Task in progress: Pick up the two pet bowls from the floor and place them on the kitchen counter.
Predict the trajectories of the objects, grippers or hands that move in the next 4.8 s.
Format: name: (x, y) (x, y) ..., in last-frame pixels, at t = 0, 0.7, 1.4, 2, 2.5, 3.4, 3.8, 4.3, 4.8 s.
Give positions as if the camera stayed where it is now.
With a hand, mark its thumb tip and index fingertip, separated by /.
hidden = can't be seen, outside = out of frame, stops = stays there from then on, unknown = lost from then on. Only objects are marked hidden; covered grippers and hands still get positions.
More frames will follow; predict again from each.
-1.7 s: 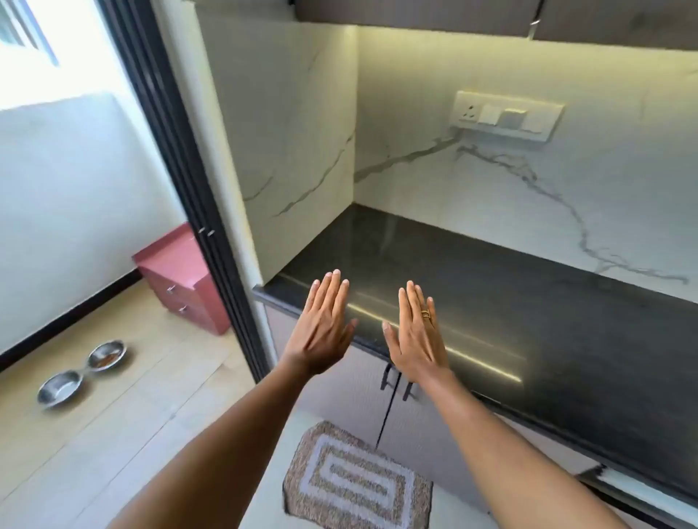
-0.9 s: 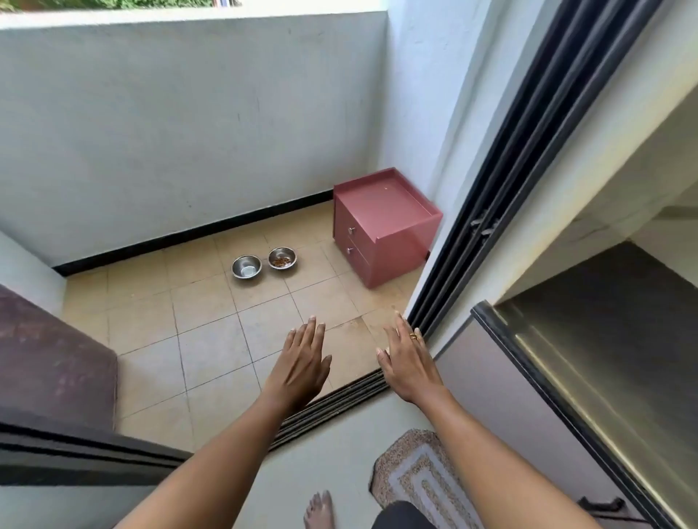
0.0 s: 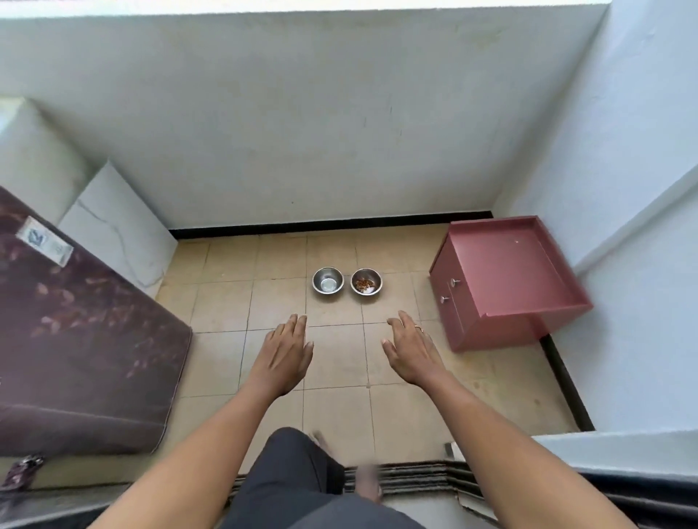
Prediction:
steel pet water bowl: (327, 281) (327, 281) (327, 281) (327, 281) (327, 278) (327, 218) (325, 218) (348, 261) (395, 349)
steel pet bowl with kibble: (365, 282) (365, 282) (365, 282) (366, 282) (371, 286) (377, 232) (370, 249) (373, 324) (381, 469)
left hand: (310, 344)/(299, 322) (290, 246)/(287, 234) (325, 256)/(321, 251) (315, 282)/(310, 285) (314, 284)/(315, 283) (304, 215)/(307, 219) (297, 205)/(302, 210) (324, 231)/(325, 238) (387, 308)/(378, 311)
right hand: (386, 341)/(393, 325) (362, 258)/(371, 253) (367, 266)/(372, 265) (377, 287)/(384, 287) (345, 328)/(345, 315) (391, 244)/(390, 243) (388, 269)/(380, 271) (388, 364)/(373, 360) outside/(357, 521)

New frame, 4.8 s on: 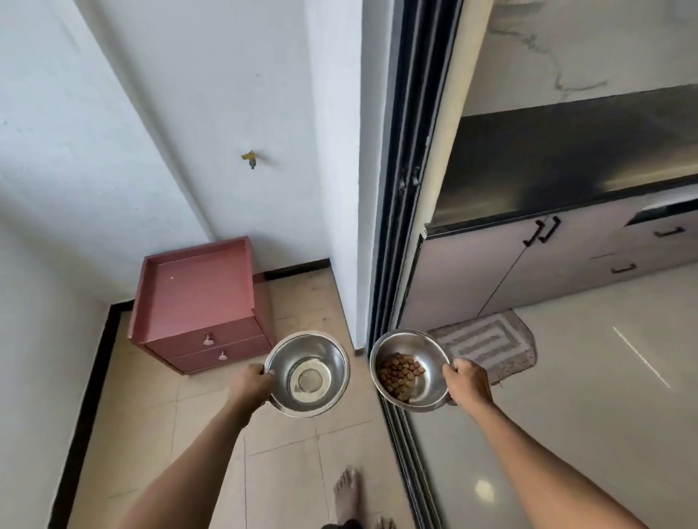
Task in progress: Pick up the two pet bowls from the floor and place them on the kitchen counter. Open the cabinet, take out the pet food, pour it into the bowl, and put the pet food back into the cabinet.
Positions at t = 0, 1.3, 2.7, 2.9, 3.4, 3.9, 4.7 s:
steel pet water bowl: (306, 373) (477, 237) (513, 153) (516, 153) (518, 154) (514, 153) (513, 148)
steel pet bowl with kibble: (411, 371) (578, 235) (580, 140) (571, 141) (564, 147) (555, 149) (550, 145)
left hand: (267, 380)/(271, 391) (451, 229)/(456, 236) (502, 156)/(506, 158) (508, 158)/(513, 159) (510, 158)/(515, 161) (508, 158)/(512, 161) (554, 69)/(546, 46)
right hand: (449, 369)/(450, 383) (616, 241)/(612, 255) (609, 133)/(608, 142) (600, 131)/(600, 139) (594, 137)/(594, 144) (587, 139)/(586, 145) (604, 58)/(604, 50)

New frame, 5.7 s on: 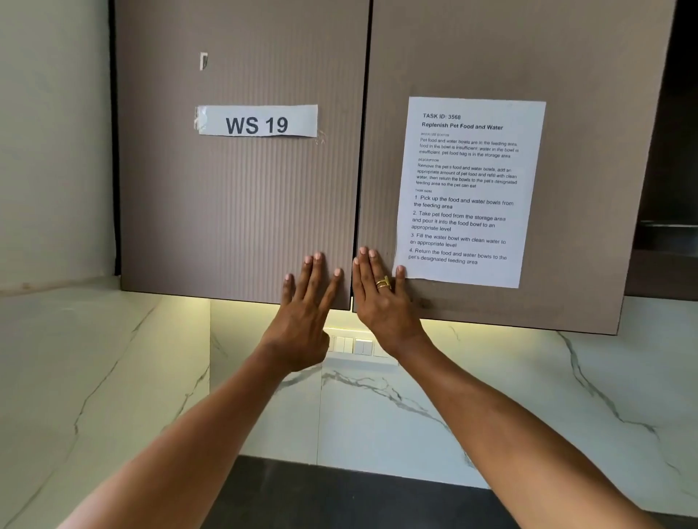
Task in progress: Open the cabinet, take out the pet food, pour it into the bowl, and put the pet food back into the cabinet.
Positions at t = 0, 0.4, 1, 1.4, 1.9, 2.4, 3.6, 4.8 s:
brown cabinet door with instruction sheet: (507, 158) (510, 144) (605, 94) outside outside outside stops
yellow pet food bag: hidden hidden (479, 242) (479, 242) (479, 242) (479, 242) (486, 246) (469, 297)
left hand: (322, 330)/(334, 270) (318, 323)/(332, 277) (437, 380)/(453, 346) outside outside (548, 405)/(541, 354) (480, 228)/(463, 246) (474, 314)/(437, 291)
right hand: (371, 283)/(361, 258) (383, 298)/(366, 267) (530, 442)/(650, 352) outside outside (658, 439)/(638, 421) (519, 241)/(514, 252) (531, 290)/(533, 303)

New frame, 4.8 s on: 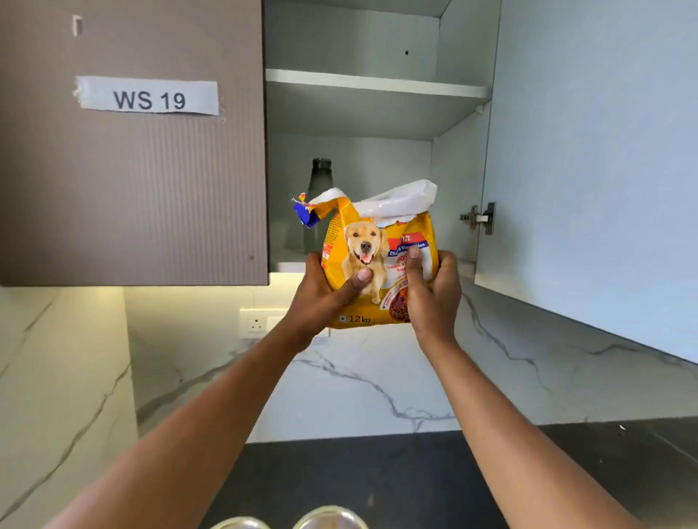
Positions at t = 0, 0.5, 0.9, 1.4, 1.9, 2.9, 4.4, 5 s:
yellow pet food bag: (376, 262) (301, 468) outside outside outside outside outside outside
left hand: (368, 270)/(342, 255) (287, 522)/(271, 469) outside outside outside outside stops
right hand: (415, 248)/(420, 259) (340, 472)/(352, 464) outside/(304, 519) outside outside outside stops

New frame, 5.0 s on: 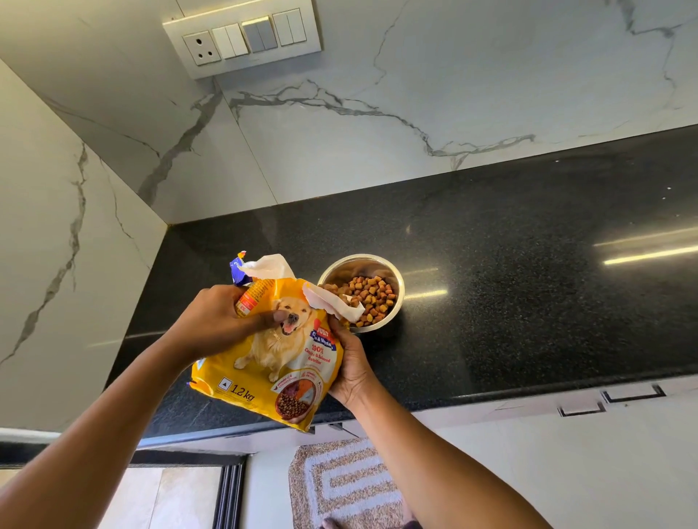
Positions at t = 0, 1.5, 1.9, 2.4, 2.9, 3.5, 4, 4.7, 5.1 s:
yellow pet food bag: (273, 348) (276, 349) (279, 349) (279, 346) (279, 342) (276, 342) (275, 349) (300, 352) (336, 351)
left hand: (284, 306)/(271, 305) (278, 317)/(271, 312) (289, 314)/(276, 308) (286, 313)/(278, 306) (289, 306)/(281, 295) (291, 303)/(277, 297) (282, 315)/(270, 311) (284, 383)/(270, 337) (316, 387)/(297, 350)
right hand: (320, 316)/(296, 317) (326, 318)/(304, 321) (324, 318)/(301, 320) (330, 314)/(307, 314) (331, 314)/(308, 314) (334, 316)/(305, 316) (331, 321)/(305, 320) (325, 332)/(320, 310) (360, 341)/(348, 314)

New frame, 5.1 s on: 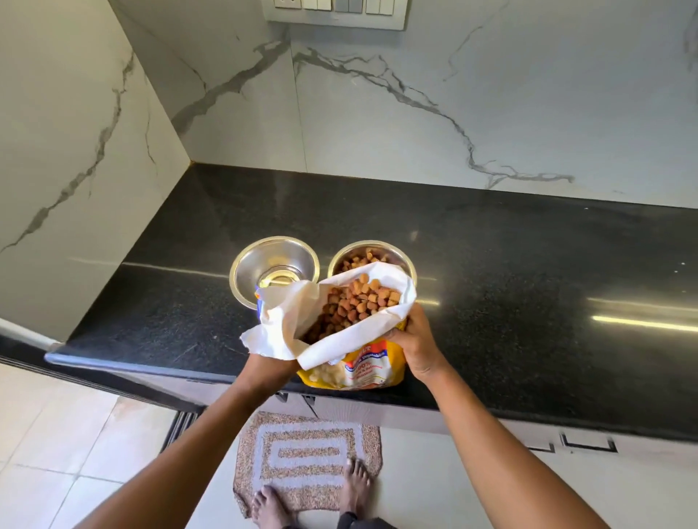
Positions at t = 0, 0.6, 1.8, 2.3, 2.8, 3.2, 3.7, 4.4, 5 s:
yellow pet food bag: (344, 327) (345, 348) (352, 294) hidden hidden outside outside outside outside
left hand: (316, 357)/(302, 317) (330, 378)/(314, 319) (302, 311)/(299, 258) unknown
right hand: (372, 324)/(367, 295) (368, 358)/(371, 320) (398, 308)/(418, 269) unknown

